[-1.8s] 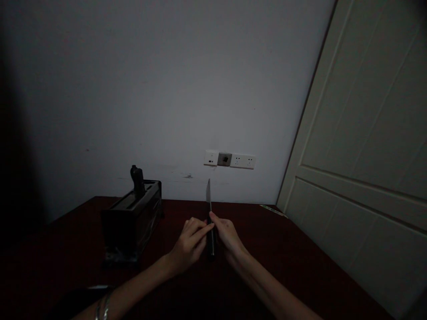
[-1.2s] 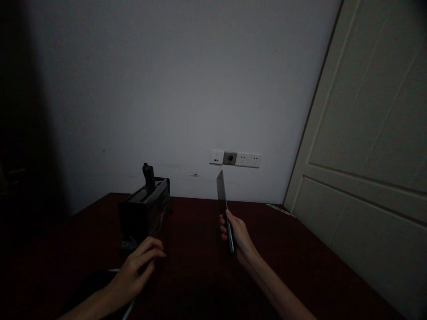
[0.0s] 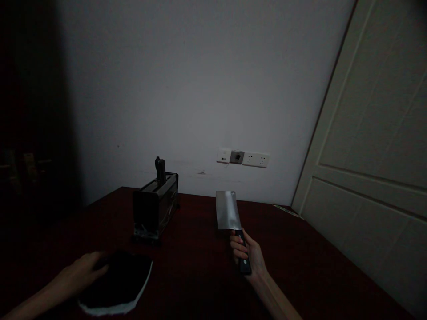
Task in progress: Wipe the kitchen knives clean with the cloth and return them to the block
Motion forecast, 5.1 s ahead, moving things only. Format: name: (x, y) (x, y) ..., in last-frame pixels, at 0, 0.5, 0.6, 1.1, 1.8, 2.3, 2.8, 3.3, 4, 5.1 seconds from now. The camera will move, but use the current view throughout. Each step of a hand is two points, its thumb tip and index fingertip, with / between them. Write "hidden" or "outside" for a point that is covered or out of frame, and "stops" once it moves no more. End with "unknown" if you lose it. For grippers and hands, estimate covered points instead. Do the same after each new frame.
steel cleaver with black handle: (230, 222) (226, 227) (224, 228) (225, 230) (230, 230) (231, 232) (235, 231) (235, 231) (233, 233) (228, 230)
black and white cloth: (119, 283) (175, 223) (190, 203) (225, 198) (232, 209) (234, 209) (236, 209) (235, 209) (237, 213) (229, 205)
left hand: (107, 264)/(106, 265) (179, 195)/(175, 203) (192, 180)/(190, 186) (231, 189)/(224, 193) (233, 219)/(238, 204) (237, 217)/(238, 199) (236, 221)/(240, 201) (236, 221)/(239, 201) (238, 219)/(240, 200) (230, 210)/(231, 195)
right hand: (240, 230)/(238, 231) (236, 234)/(232, 237) (235, 235)/(231, 239) (236, 235)/(230, 241) (239, 232)/(233, 239) (238, 233)/(232, 242) (241, 233)/(236, 242) stops

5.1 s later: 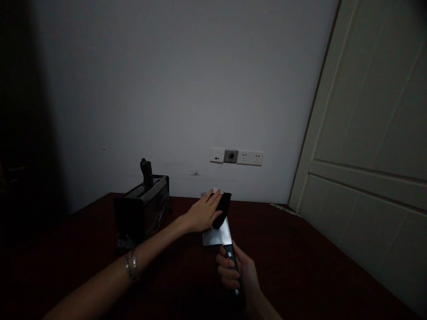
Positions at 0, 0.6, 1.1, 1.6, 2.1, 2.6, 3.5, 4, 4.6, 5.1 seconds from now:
black and white cloth: (220, 209) (216, 213) (212, 204) (220, 205) (226, 213) (223, 207) (223, 208) (220, 201) (215, 199) (232, 222)
left hand: (223, 214)/(223, 196) (217, 216)/(220, 199) (214, 207)/(217, 192) (223, 210)/(224, 192) (229, 219)/(230, 199) (227, 213)/(229, 195) (226, 214)/(228, 195) (222, 205)/(223, 188) (218, 203)/(219, 187) (235, 230)/(240, 208)

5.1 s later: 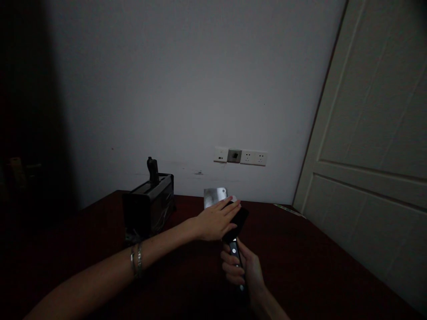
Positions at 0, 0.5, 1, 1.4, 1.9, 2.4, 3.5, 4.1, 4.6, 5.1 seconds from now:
black and white cloth: (234, 220) (219, 201) (214, 197) (227, 223) (234, 223) (236, 224) (223, 194) (220, 198) (235, 224) (230, 218)
left hand: (237, 228)/(242, 207) (220, 203)/(222, 187) (215, 197)/(217, 183) (226, 230)/(233, 208) (235, 235)/(241, 212) (236, 236)/(243, 212) (224, 194)/(224, 179) (218, 199)/(220, 183) (232, 237)/(240, 214) (232, 221)/(235, 200)

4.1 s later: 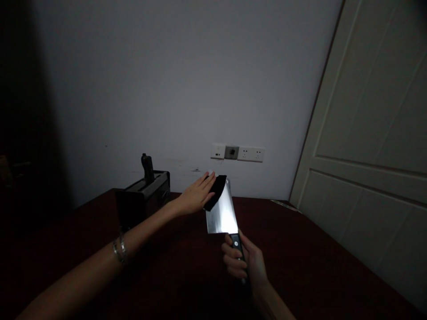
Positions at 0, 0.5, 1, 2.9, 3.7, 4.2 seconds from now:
steel cleaver with black handle: (224, 223) (223, 221) (223, 223) (224, 217) (220, 209) (215, 210)
black and white cloth: (214, 191) (229, 217) (225, 211) (191, 211) (181, 266) (181, 266)
left hand: (215, 195)/(217, 179) (229, 233)/(237, 209) (229, 216)/(232, 195) (195, 204)/(196, 207) (202, 216)/(205, 234) (211, 217)/(219, 238)
right hand: (237, 232)/(232, 243) (237, 232)/(231, 244) (234, 233)/(229, 245) (235, 226)/(229, 235) (221, 218)/(215, 223) (213, 218)/(206, 221)

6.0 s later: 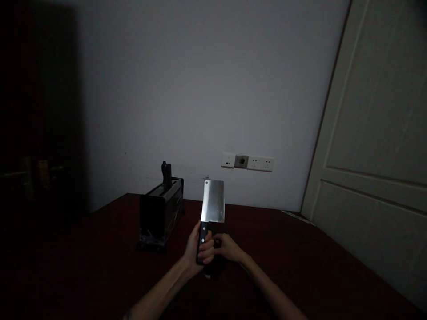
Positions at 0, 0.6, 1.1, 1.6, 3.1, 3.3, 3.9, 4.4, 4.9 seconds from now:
steel cleaver with black handle: (211, 212) (218, 216) (221, 221) (224, 223) (226, 223) (223, 222) (222, 218) (221, 216) (224, 222)
black and white cloth: (215, 262) (249, 184) (224, 199) (226, 190) (224, 182) (220, 196) (220, 207) (221, 203) (225, 189)
left hand: (203, 221)/(205, 240) (207, 225)/(210, 247) (210, 228)/(212, 251) (213, 231)/(215, 255) (213, 231)/(216, 256) (212, 230)/(215, 255) (210, 228)/(214, 253) (208, 227)/(213, 251) (212, 229)/(216, 257)
right hand: (212, 255)/(213, 249) (252, 185)/(253, 182) (228, 223)/(213, 209) (227, 214)/(217, 202) (225, 203)/(217, 192) (222, 214)/(213, 202) (222, 223)/(212, 210) (221, 222)/(211, 210) (226, 208)/(216, 196)

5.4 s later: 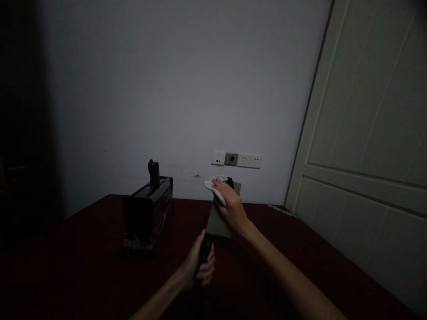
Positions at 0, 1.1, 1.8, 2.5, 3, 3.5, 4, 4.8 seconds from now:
steel cleaver with black handle: (217, 224) (213, 221) (207, 212) (213, 214) (214, 217) (216, 218) (219, 221) (220, 223)
black and white cloth: (218, 189) (217, 188) (211, 217) (221, 228) (224, 204) (230, 191) (220, 210) (226, 188)
left hand: (203, 230)/(209, 259) (201, 229)/(206, 256) (196, 224)/(201, 249) (200, 226)/(203, 252) (201, 227)/(203, 255) (202, 228)/(204, 255) (203, 229)/(207, 258) (205, 229)/(207, 260)
right hand: (218, 201)/(209, 189) (215, 195)/(210, 180) (214, 230)/(204, 214) (229, 242)/(213, 228) (228, 219)/(217, 205) (234, 201)/(225, 187) (226, 225)/(212, 210) (227, 198)/(219, 184)

